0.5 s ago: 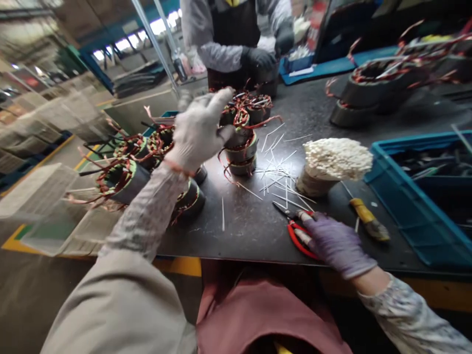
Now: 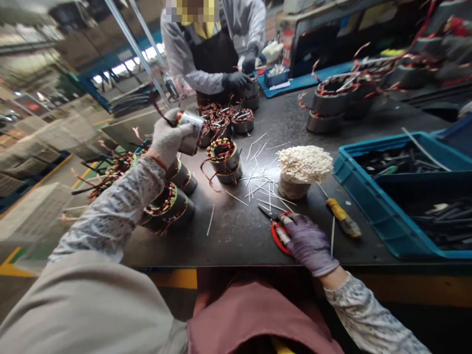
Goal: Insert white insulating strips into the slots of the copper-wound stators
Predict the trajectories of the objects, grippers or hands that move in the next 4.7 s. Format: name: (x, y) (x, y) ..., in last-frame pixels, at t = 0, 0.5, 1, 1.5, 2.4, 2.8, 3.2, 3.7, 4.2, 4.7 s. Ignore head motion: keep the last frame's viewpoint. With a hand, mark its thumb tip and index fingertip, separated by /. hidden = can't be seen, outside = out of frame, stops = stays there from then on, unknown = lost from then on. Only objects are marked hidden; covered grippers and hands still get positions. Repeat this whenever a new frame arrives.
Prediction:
copper-wound stator: (186, 133) (242, 224) (239, 226) (238, 223) (245, 220) (251, 218) (248, 221) (248, 220) (251, 218) (251, 223)
red-handled scissors: (278, 228) (280, 237) (275, 238) stops
white insulating strip: hidden hidden hidden hidden hidden (261, 262) (252, 237) (257, 241) (257, 252) (266, 233)
left hand: (198, 128)/(193, 113) (243, 251)/(251, 220) (206, 220)/(209, 220) (239, 246)/(245, 230) (240, 241)/(245, 230) (253, 241)/(256, 216) (249, 237)/(248, 214) (252, 237)/(259, 235) (255, 240)/(259, 226) (242, 237)/(254, 234)
right hand: (281, 226)/(279, 217) (271, 248)/(272, 227) (251, 227)/(254, 227) (298, 186)/(305, 177) unknown

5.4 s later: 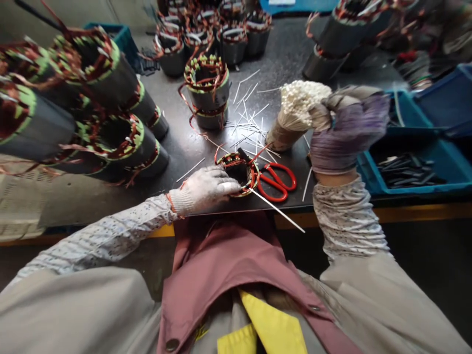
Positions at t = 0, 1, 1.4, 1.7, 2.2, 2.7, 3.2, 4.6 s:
copper-wound stator: (237, 175) (244, 172) (245, 167) (246, 168) (245, 166) (245, 166) (246, 166) (242, 171)
white insulating strip: (277, 209) (296, 181) (297, 174) (297, 174) (298, 173) (297, 173) (296, 178) (284, 150)
white insulating strip: hidden (239, 181) (262, 200) (254, 205) (252, 193) (253, 190) (257, 203) (279, 177)
left hand: (232, 194)/(241, 188) (243, 193)/(249, 177) (243, 186)/(252, 176) (244, 185)/(251, 166) (248, 184)/(253, 183) (248, 183)/(252, 184) (247, 183)/(255, 181) (232, 186)/(242, 181)
right hand: (302, 108)/(311, 110) (245, 222)/(236, 217) (272, 241)/(269, 238) (265, 241)/(261, 233) (250, 200)/(254, 201) (247, 193)/(250, 198) (255, 211)/(257, 215) (298, 114)/(298, 108)

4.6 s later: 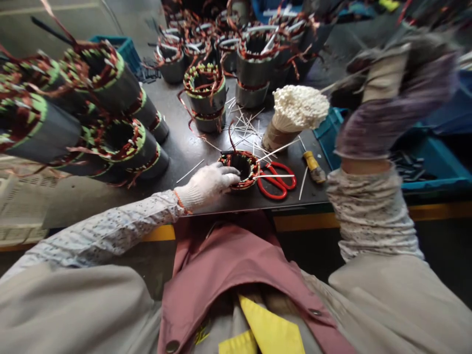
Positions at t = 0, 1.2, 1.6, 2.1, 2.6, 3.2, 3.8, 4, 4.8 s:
copper-wound stator: (239, 171) (244, 167) (243, 165) (243, 164) stops
white insulating strip: (278, 150) (277, 137) (275, 135) (278, 133) (277, 131) (273, 132) stops
white insulating strip: (274, 176) (283, 157) (283, 156) (281, 155) (287, 155) (287, 155) (287, 156) (286, 155) (285, 153)
white insulating strip: (343, 82) (247, 195) (246, 192) (247, 187) stops
left hand: (230, 186)/(240, 181) (242, 180)/(244, 158) (244, 182)/(248, 159) (240, 180)/(247, 160) (244, 178)/(248, 174) (245, 178)/(249, 173) stops
right hand: (288, 116)/(288, 111) (252, 215)/(246, 211) (254, 211)/(249, 210) (246, 195)/(240, 196) (244, 189)/(244, 194) (246, 191)/(247, 199) (245, 191)/(244, 197) (245, 188)/(246, 197) (243, 185)/(245, 193)

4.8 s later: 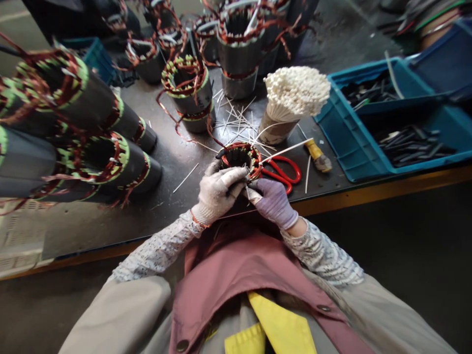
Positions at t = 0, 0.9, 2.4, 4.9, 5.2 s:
copper-wound stator: (239, 164) (240, 165) (232, 178) (173, 151) (173, 151)
copper-wound stator: (187, 86) (187, 86) (187, 86) (227, 182) (230, 178)
red-handled scissors: (277, 171) (277, 171) (285, 200) (281, 167) (281, 167)
white insulating strip: (269, 127) (264, 135) hidden hidden hidden
white insulating strip: (286, 149) hidden (254, 142) hidden hidden
white insulating strip: (247, 187) hidden (262, 144) hidden hidden
white insulating strip: hidden hidden hidden (298, 171) (283, 183)
left hand: (245, 181)/(247, 173) (237, 192)/(241, 175) (227, 202)/(233, 188) (249, 192)/(250, 187) (231, 202)/(236, 178)

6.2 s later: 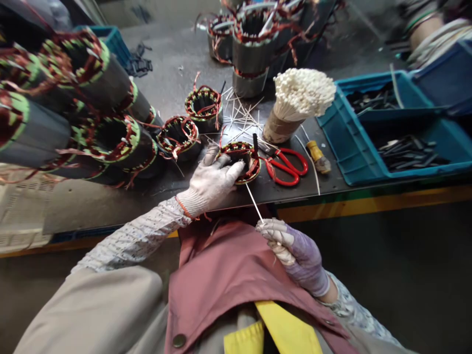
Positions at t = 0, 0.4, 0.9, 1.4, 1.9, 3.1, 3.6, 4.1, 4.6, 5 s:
copper-wound stator: (239, 163) (240, 163) (241, 165) (239, 159) (237, 163) (241, 165) (241, 168) (247, 168) (253, 164) (255, 162)
white insulating strip: (254, 204) (258, 198) (251, 186) (249, 180) (249, 188) (273, 205) (292, 194) (301, 171) (303, 169) (307, 169)
white insulating strip: hidden hidden hidden hidden hidden hidden hidden (311, 126) (261, 200) (257, 186)
left hand: (233, 185)/(242, 165) (239, 184)/(246, 161) (241, 180)/(239, 156) (245, 177)/(251, 177) (246, 178)/(251, 178) (229, 182)/(243, 175) (230, 185)/(248, 187) (240, 184)/(255, 179) (248, 181)/(259, 162) (251, 177)/(255, 165)
right hand: (272, 239)/(262, 233) (274, 229)/(264, 221) (252, 194)/(248, 189) (245, 186)/(248, 190) (244, 189)/(245, 193) (288, 114)/(284, 128) (318, 58)/(318, 72) (358, 145)/(354, 140) (275, 232)/(273, 232) (260, 195)/(259, 194)

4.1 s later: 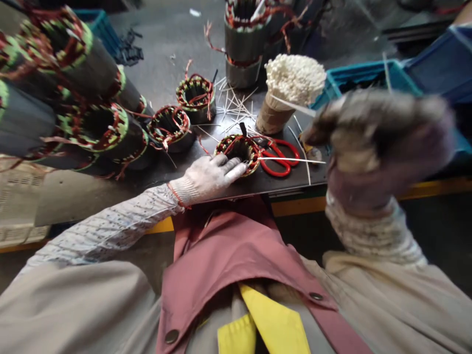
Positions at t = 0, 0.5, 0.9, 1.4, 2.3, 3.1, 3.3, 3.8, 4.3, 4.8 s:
white insulating strip: (291, 159) (294, 158) (296, 157) (294, 156) (281, 157) (278, 137) (276, 119) (281, 115) (280, 114) (279, 111)
white insulating strip: (294, 106) (252, 188) (248, 175) (247, 174) (266, 170) (280, 157) (287, 129) (285, 123) (285, 127) (286, 129)
white insulating strip: hidden hidden hidden hidden hidden (335, 80) (253, 166) (255, 192) (249, 183) (249, 180)
left hand: (231, 174)/(247, 169) (240, 171)/(251, 152) (242, 167)/(246, 154) (243, 168)/(249, 168) (223, 172)/(232, 170) (225, 175)/(235, 174) (240, 174)/(243, 162) (242, 174)/(247, 161) (245, 172)/(244, 147) (248, 171)/(248, 151)
right hand: (336, 123)/(335, 120) (264, 219)/(262, 219) (251, 183)/(250, 182) (243, 169)/(245, 170) (271, 95)/(282, 84) (302, 109)/(289, 119) (269, 208)/(267, 199) (269, 232)/(265, 231) (252, 203)/(250, 203) (249, 185)/(247, 191)

